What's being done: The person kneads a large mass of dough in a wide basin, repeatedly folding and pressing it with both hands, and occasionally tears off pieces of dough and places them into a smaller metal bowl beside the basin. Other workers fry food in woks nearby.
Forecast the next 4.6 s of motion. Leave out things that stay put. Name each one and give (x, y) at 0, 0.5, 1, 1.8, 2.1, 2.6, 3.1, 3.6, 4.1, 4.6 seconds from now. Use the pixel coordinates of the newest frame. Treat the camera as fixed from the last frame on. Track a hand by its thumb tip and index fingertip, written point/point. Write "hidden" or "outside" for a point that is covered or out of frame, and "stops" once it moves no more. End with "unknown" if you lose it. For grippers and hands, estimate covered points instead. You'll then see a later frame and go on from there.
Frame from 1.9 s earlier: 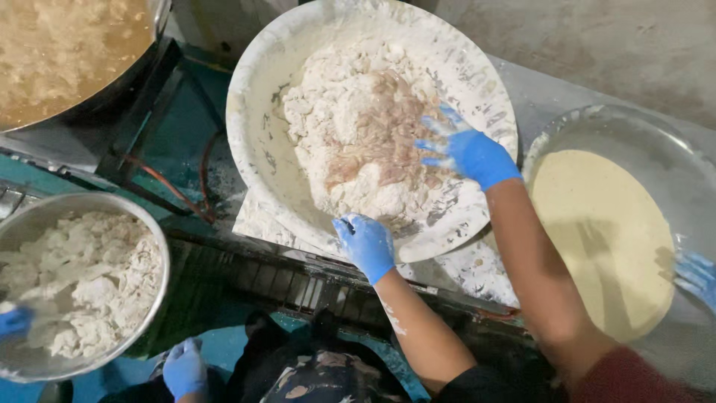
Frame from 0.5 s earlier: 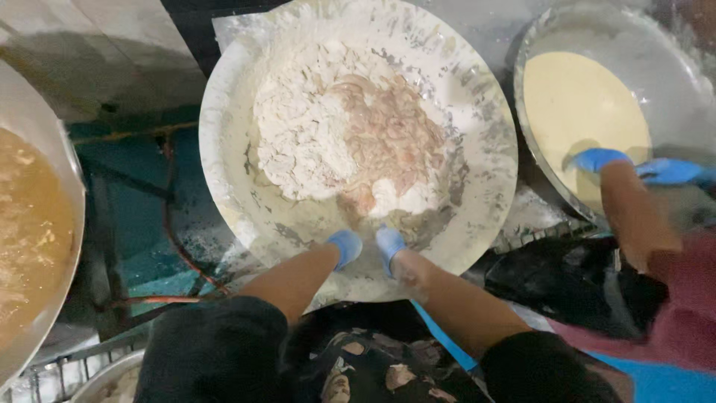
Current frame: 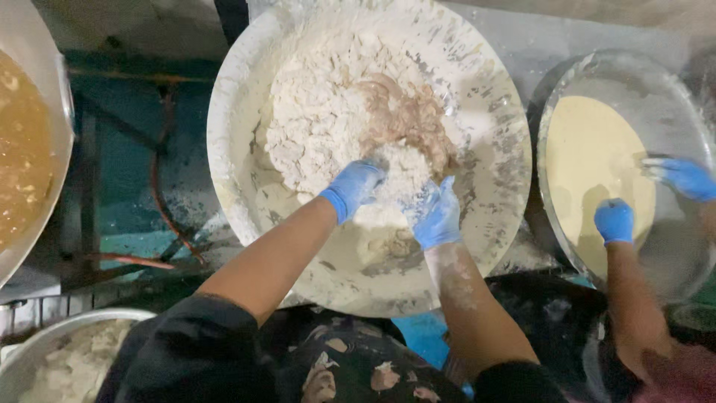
large floury dough mass: (356, 129) (357, 134) (359, 143) (363, 133) (369, 133) (368, 133) (368, 138) (373, 130) (374, 139) (364, 145)
left hand: (384, 169)/(392, 179) (325, 234)/(322, 231) (323, 219)/(320, 222) (441, 159)/(428, 157) (459, 101)/(462, 100) (297, 196)/(280, 200) (331, 223)/(314, 228) (447, 135)/(434, 126) (408, 109)/(396, 108) (314, 178)/(305, 170)
right hand: (444, 178)/(406, 177) (358, 253)/(367, 244) (335, 229)/(325, 239) (429, 170)/(418, 163) (465, 113)/(457, 97) (366, 232)/(357, 232) (342, 219)/(327, 224) (445, 143)/(443, 139) (426, 94)/(423, 84) (414, 186)/(397, 188)

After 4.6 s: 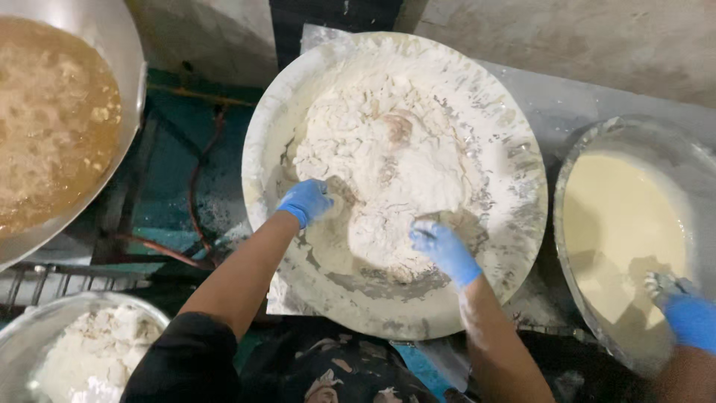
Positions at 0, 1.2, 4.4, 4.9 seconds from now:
large floury dough mass: (386, 174) (388, 170) (368, 135) (395, 171)
left hand: (335, 198)/(328, 190) (338, 213)/(336, 211) (349, 185)/(353, 185) (352, 205)/(356, 193)
right hand: (429, 222)/(412, 221) (400, 283)/(401, 275) unknown

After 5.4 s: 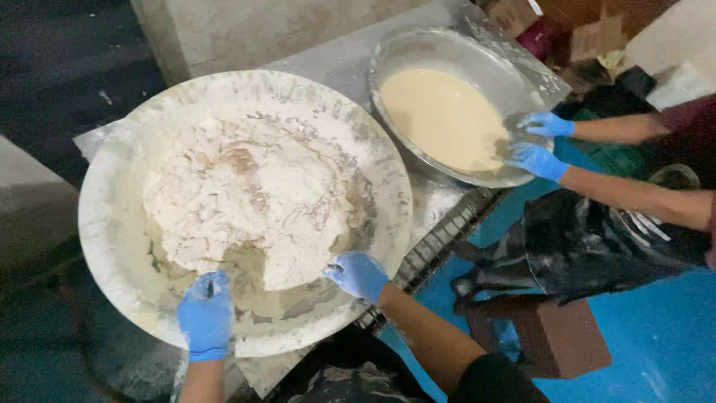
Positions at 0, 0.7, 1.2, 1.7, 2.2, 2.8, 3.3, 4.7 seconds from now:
large floury dough mass: (252, 201) (257, 191) (257, 187) (252, 186) (253, 184) (252, 180) (246, 184) (260, 196)
left hand: (219, 273)/(218, 278) (189, 222)/(167, 226) (197, 243)/(209, 261) (191, 204)/(178, 222) (244, 242)/(269, 250) (183, 198)/(172, 210) (198, 217)/(224, 236) (220, 187)/(222, 197)
right hand: (324, 270)/(332, 266) (316, 236)/(318, 237) (295, 222)/(264, 231) (334, 166)/(318, 177) (317, 227)/(303, 248) (334, 160)/(340, 184) (307, 172)/(291, 178) (231, 148)/(224, 153)

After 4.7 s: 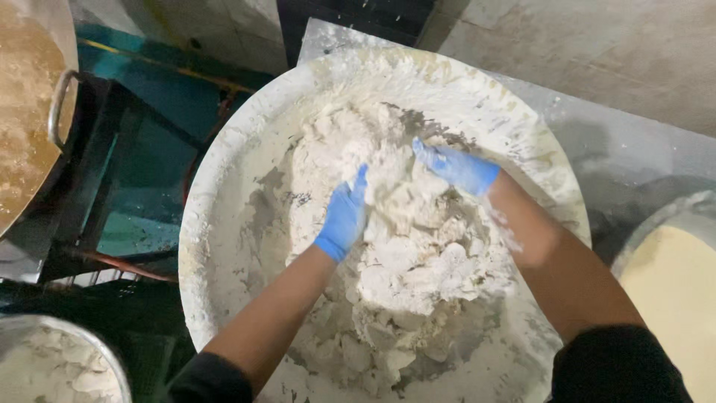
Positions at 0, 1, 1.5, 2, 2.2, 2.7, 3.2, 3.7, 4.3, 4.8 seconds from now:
large floury dough mass: (392, 229) (394, 231) (387, 233) (392, 238) (387, 241) (390, 237) (394, 230) (385, 232) (383, 242) (380, 241)
left hand: (372, 177)/(366, 182) (379, 220)/(399, 227) (306, 251)/(311, 231) (331, 238)/(359, 247) (310, 199)/(334, 204) (323, 172)/(342, 181) (360, 251)/(368, 234) (355, 145)/(362, 158) (318, 226)/(318, 205) (306, 254)/(291, 275)
right hand: (417, 156)/(409, 146) (416, 268)/(404, 253) (453, 295)/(444, 288) (445, 284)/(410, 270) (499, 276)/(472, 255) (472, 205)/(448, 209) (442, 276)/(442, 248) (447, 162)/(431, 169) (481, 277)/(471, 276) (471, 328)/(439, 328)

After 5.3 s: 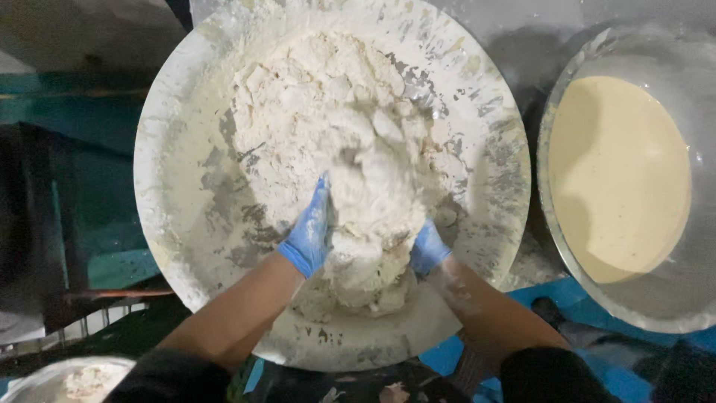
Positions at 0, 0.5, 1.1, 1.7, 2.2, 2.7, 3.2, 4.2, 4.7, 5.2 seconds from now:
large floury dough mass: (341, 168) (347, 172) (338, 159) (345, 159) (345, 169) (336, 161) (339, 172) (336, 168) (328, 177) (330, 161)
left hand: (327, 181)/(342, 182) (304, 239)/(287, 246) (309, 182)/(302, 179) (303, 121)/(326, 136) (266, 138)/(265, 135) (288, 90)/(309, 97) (258, 204)/(250, 194) (288, 247)/(259, 206) (298, 218)/(270, 204) (314, 214)/(298, 202)
right hand: (413, 191)/(375, 199) (413, 225)/(422, 233) (443, 179)/(433, 165) (403, 94)/(383, 105) (426, 122)/(418, 111) (376, 83)/(349, 91) (460, 188)/(454, 175) (321, 241)/(327, 177) (338, 239)/(336, 223) (337, 198)/(322, 171)

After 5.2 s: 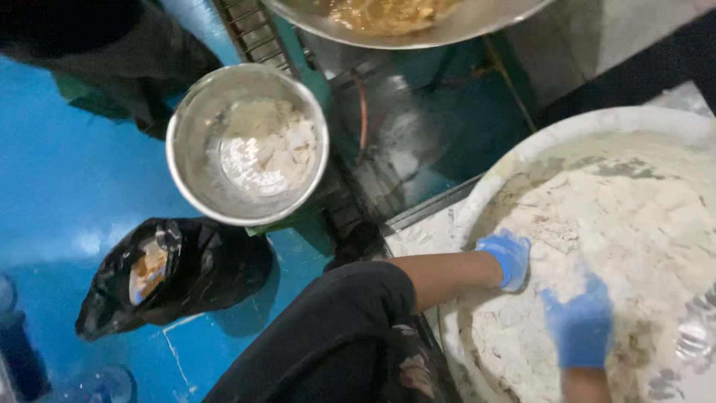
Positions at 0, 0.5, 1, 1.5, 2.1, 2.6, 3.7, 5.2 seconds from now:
large floury dough mass: (599, 280) (583, 278) (583, 278) (583, 278) (583, 278) (583, 278) (590, 279) (597, 273)
flour-coated dough piece: hidden (524, 275) (528, 310) (516, 273) (264, 170) hidden hidden hidden
flour-coated dough piece: hidden (572, 319) (591, 329) hidden hidden hidden hidden hidden
left hand: (520, 273)/(520, 252) (513, 282)/(520, 263) (513, 324)/(532, 308) (509, 279)/(521, 280) (273, 179)/(264, 171) (292, 173)/(298, 175) (515, 306)/(542, 302) (373, 214)/(402, 217)
right hand: (545, 291)/(574, 270) (536, 322)/(551, 303) (595, 340)/(602, 314) (561, 321)/(579, 306) (502, 298)/(501, 269) (576, 356)/(566, 335) (628, 402)/(604, 386) (531, 272)/(521, 273)

